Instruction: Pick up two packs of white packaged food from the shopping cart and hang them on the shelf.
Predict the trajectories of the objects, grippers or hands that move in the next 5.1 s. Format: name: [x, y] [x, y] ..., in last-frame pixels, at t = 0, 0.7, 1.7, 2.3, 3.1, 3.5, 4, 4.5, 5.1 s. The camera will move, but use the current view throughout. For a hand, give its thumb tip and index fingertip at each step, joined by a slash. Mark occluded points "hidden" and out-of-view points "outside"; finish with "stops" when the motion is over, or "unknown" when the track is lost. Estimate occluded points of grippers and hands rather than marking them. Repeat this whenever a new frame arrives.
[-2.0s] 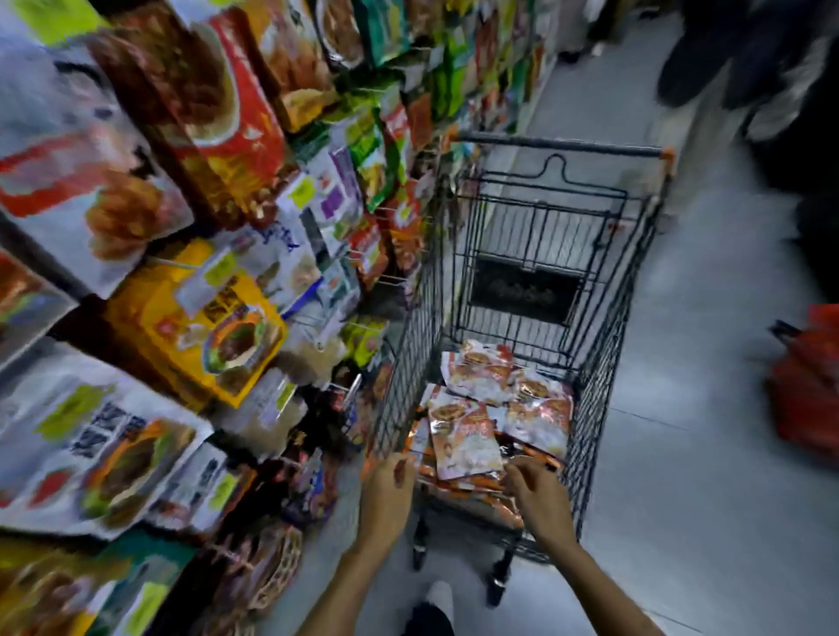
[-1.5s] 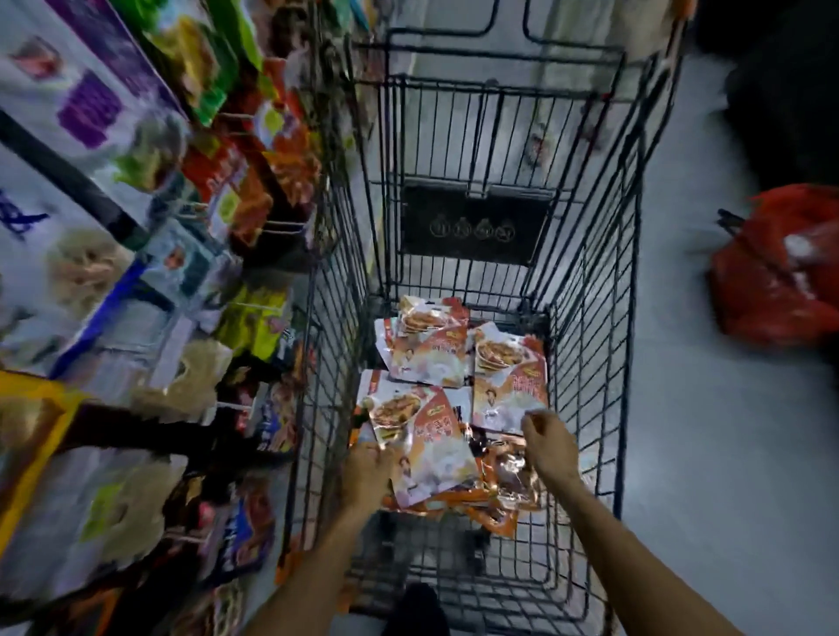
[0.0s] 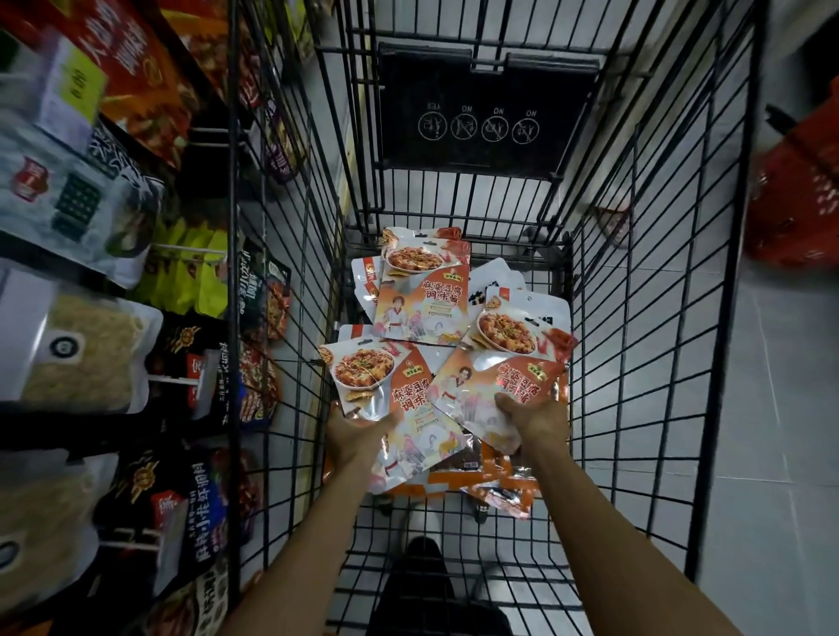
white and orange mapo tofu sauce packet: [501, 374] [516, 388] hidden hidden hidden hidden hidden hidden hidden
left hand: [404, 413]/[365, 410] [394, 429]/[380, 435] unknown
right hand: [491, 395]/[519, 404] [518, 396]/[529, 404] unknown

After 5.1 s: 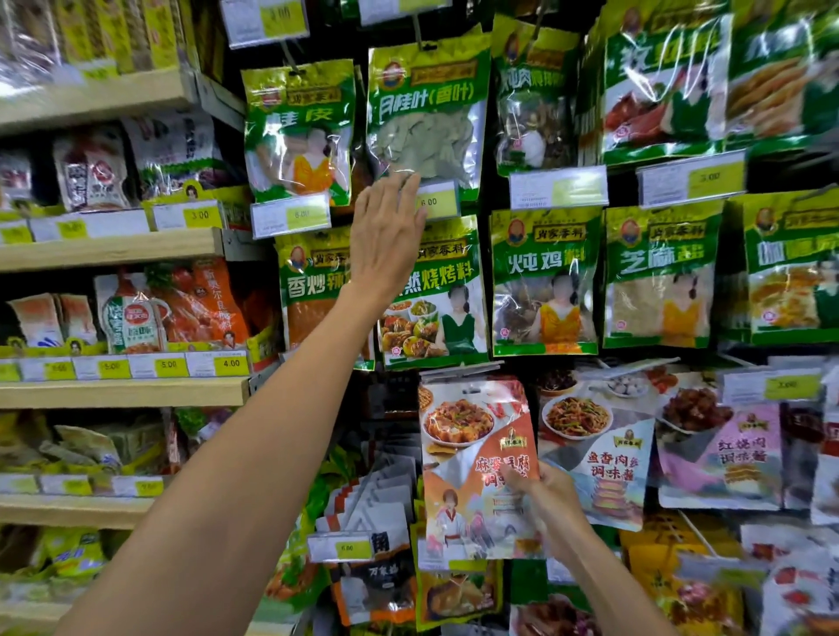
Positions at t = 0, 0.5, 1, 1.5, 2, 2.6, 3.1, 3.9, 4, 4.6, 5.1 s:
white and orange mapo tofu sauce packet: [478, 466] [479, 459] [472, 449] [497, 418] stops
left hand: [418, 206]/[408, 175] [418, 213]/[405, 174] [420, 211]/[409, 172] [620, 365]/[615, 353] outside outside outside outside outside outside outside
right hand: [499, 467]/[499, 469] [501, 460]/[504, 461] [500, 474]/[501, 481] [679, 515]/[667, 519] outside unknown

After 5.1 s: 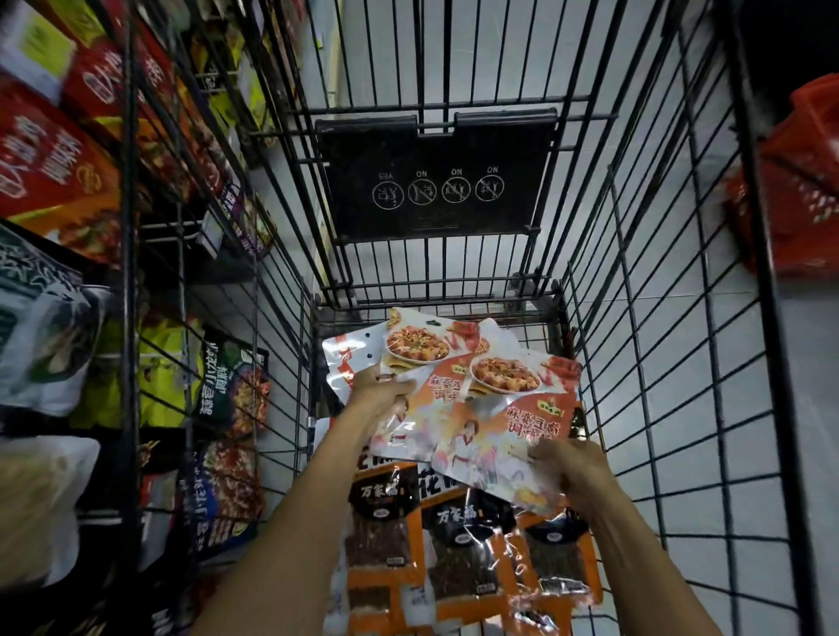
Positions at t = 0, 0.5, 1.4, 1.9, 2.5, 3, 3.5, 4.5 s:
white and orange mapo tofu sauce packet: [507, 417] [510, 441] [528, 546] hidden hidden hidden hidden hidden
white and orange mapo tofu sauce packet: [419, 383] [409, 416] [241, 510] hidden hidden hidden hidden hidden
left hand: [417, 388]/[395, 373] [404, 413]/[364, 390] [223, 529]/[197, 553] unknown
right hand: [529, 459]/[533, 454] [506, 456]/[525, 462] [526, 570]/[542, 515] unknown

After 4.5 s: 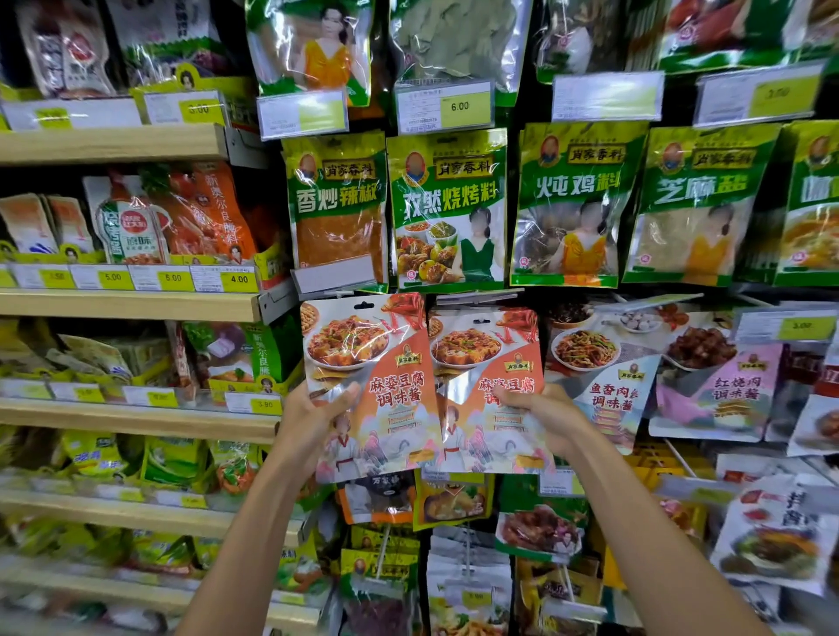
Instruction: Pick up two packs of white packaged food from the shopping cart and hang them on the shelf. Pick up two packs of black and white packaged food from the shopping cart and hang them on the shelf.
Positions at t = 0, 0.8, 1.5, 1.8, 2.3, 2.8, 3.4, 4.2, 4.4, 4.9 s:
white and orange mapo tofu sauce packet: [488, 389] [522, 346] hidden hidden hidden hidden hidden hidden hidden hidden
white and orange mapo tofu sauce packet: [371, 386] [451, 407] [480, 393] [485, 392] [486, 385] [489, 378] stops
left hand: [358, 385]/[353, 387] [439, 413]/[431, 403] [440, 392]/[422, 400] [404, 205]/[402, 191] [450, 115]/[449, 74] [450, 116]/[449, 74] [783, 411]/[781, 415] outside outside outside
right hand: [488, 392]/[496, 391] [496, 393]/[498, 391] [496, 373]/[497, 378] [503, 371]/[506, 378] [502, 371]/[503, 371] [525, 385]/[535, 374] outside outside outside outside

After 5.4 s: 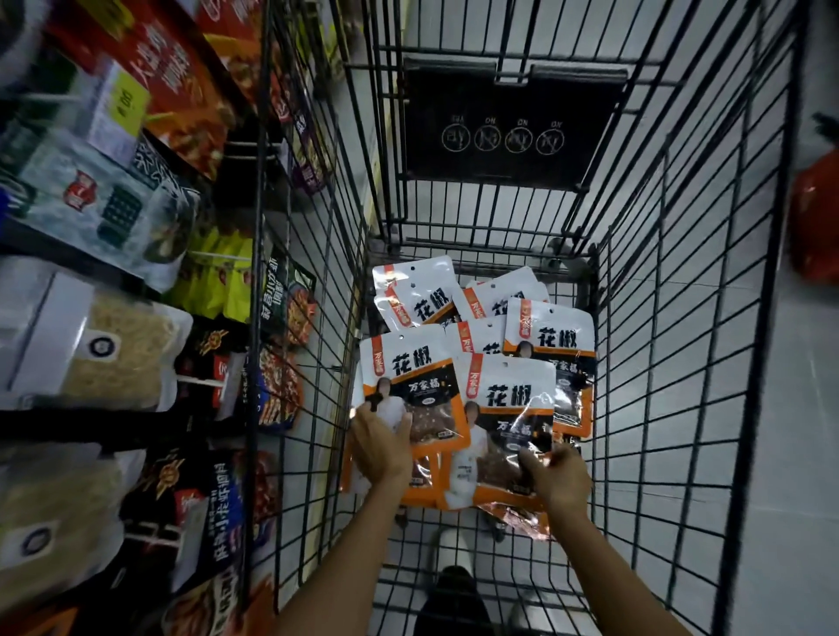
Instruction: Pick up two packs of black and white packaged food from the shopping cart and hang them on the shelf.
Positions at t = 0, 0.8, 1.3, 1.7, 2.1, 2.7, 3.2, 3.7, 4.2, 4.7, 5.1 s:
black and white peppercorn packet: [509, 428] [552, 424] outside hidden hidden hidden hidden hidden hidden hidden hidden
black and white peppercorn packet: [414, 391] [415, 389] outside hidden hidden hidden hidden hidden hidden hidden hidden
left hand: [408, 414]/[370, 405] [418, 401]/[388, 396] unknown
right hand: [519, 452]/[537, 453] [551, 446]/[559, 440] outside unknown

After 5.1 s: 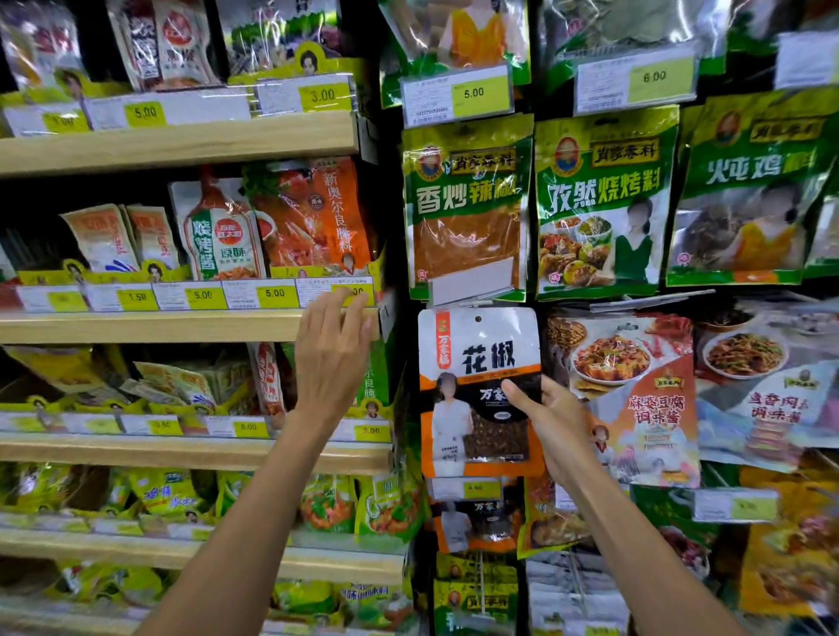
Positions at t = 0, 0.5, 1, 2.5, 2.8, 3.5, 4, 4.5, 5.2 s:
black and white peppercorn packet: [481, 391] [476, 384] [483, 387] [474, 373] [477, 362] [501, 358] hidden hidden hidden
left hand: [360, 313]/[354, 295] [356, 325]/[355, 305] [357, 326]/[356, 306] [357, 327]/[355, 307] [358, 327]/[358, 306] [638, 522]/[640, 547] outside outside outside
right hand: [501, 382]/[501, 372] [496, 372]/[498, 364] [502, 375]/[506, 370] [494, 364]/[494, 369] [504, 346]/[506, 350] [748, 581]/[730, 591] outside unknown

